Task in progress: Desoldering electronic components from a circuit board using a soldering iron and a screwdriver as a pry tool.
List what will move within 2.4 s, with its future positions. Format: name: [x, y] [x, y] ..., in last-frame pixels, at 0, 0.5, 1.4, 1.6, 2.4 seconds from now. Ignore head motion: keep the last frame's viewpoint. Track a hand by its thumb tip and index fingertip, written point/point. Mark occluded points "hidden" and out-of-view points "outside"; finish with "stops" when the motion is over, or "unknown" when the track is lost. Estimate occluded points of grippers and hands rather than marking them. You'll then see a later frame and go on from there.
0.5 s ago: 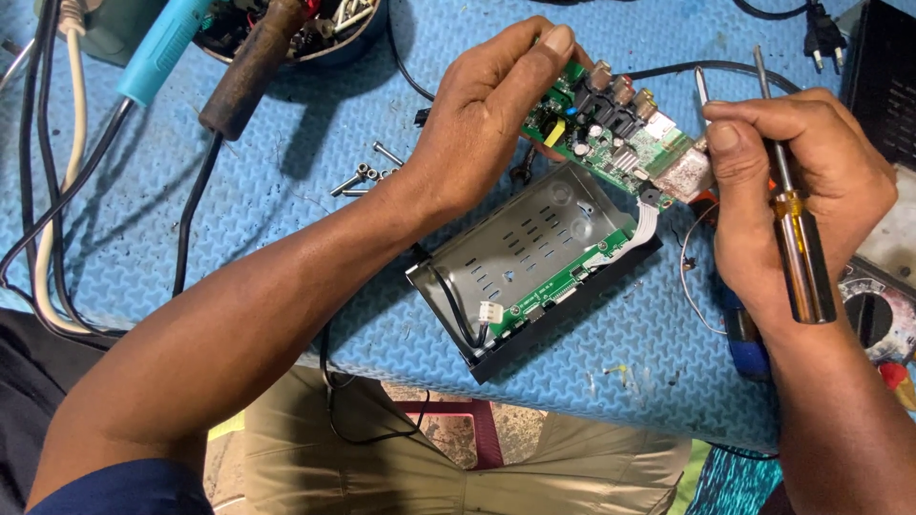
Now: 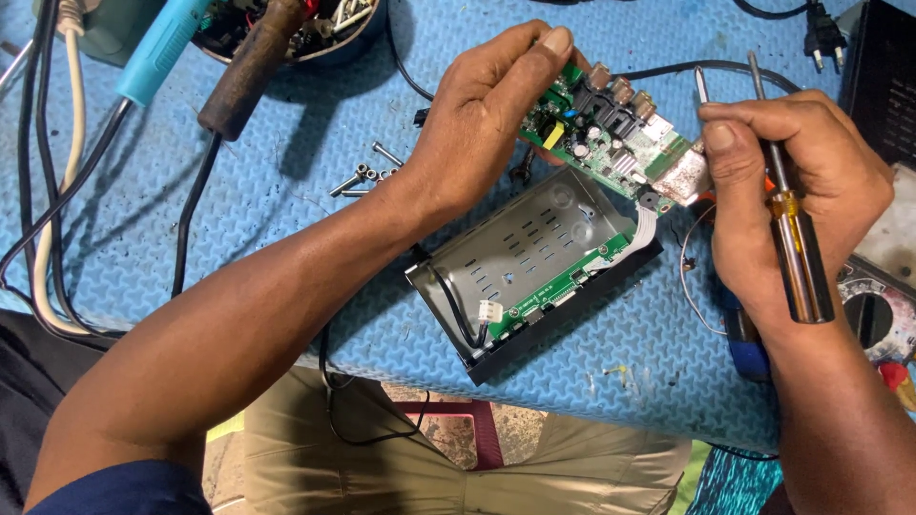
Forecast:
left hand: [555, 55]/[598, 75] [547, 62]/[590, 74] [545, 65]/[591, 69] [551, 58]/[578, 89] [553, 49]/[599, 73]

